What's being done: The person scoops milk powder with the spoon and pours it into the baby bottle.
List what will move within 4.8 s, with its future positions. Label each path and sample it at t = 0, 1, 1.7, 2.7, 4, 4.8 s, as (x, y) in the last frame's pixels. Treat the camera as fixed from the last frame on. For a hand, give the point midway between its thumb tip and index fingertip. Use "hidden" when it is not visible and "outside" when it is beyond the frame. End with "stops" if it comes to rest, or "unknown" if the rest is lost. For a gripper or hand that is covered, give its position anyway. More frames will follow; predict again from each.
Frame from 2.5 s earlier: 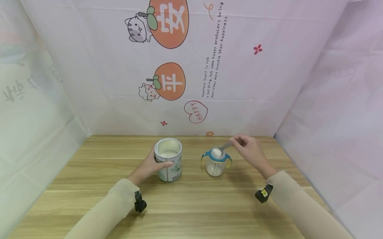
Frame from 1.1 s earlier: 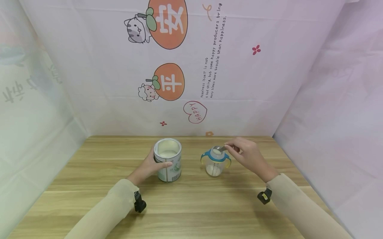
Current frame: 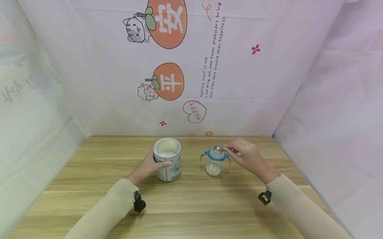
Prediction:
metal measuring spoon: (224, 149) (225, 147) (225, 146) (227, 143) (211, 138) (191, 137)
right hand: (229, 150) (232, 146) (234, 143) (240, 138) (225, 133) (205, 130)

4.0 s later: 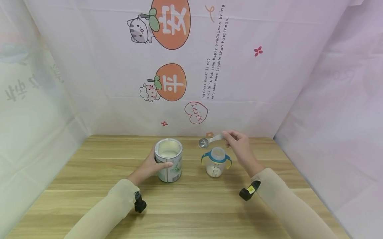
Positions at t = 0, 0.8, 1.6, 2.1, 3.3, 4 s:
metal measuring spoon: (212, 139) (193, 138) (182, 140) (177, 144) (170, 149) (168, 152)
right hand: (226, 134) (207, 131) (195, 133) (189, 136) (173, 144) (170, 147)

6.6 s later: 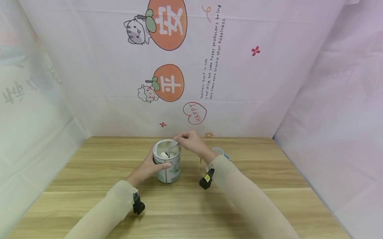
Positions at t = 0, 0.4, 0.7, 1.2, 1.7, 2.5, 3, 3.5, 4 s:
metal measuring spoon: (171, 149) (171, 148) (172, 146) (173, 147) (173, 145) (175, 141) (178, 140) (185, 138) (195, 138)
right hand: (178, 141) (182, 138) (183, 138) (184, 138) (185, 136) (187, 133) (191, 131) (198, 130) (208, 130)

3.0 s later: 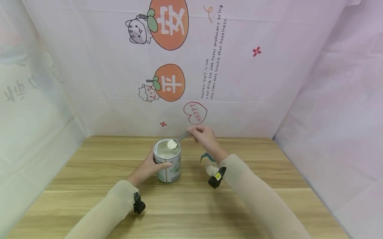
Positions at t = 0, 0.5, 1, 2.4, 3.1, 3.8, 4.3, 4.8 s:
metal measuring spoon: (179, 139) (186, 138) (196, 138) (225, 142) (225, 147) (224, 150) stops
right hand: (192, 131) (198, 130) (209, 130) (238, 135) (237, 139) (232, 145) (228, 150) (226, 152)

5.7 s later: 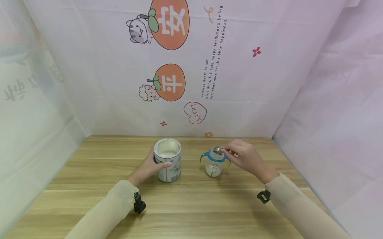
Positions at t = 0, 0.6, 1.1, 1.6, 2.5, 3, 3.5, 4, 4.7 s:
metal measuring spoon: (222, 150) (222, 150) (225, 147) (225, 144) (221, 142) (211, 140) (197, 138) (186, 139) (173, 145)
right hand: (227, 152) (227, 150) (234, 143) (237, 139) (237, 139) (227, 139) (213, 137) (202, 137) (186, 139)

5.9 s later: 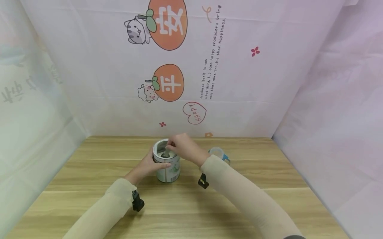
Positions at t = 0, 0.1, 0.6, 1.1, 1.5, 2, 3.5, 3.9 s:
right hand: (170, 148) (170, 150) (172, 153) (172, 154) (172, 153) (176, 146) (185, 140) (185, 140)

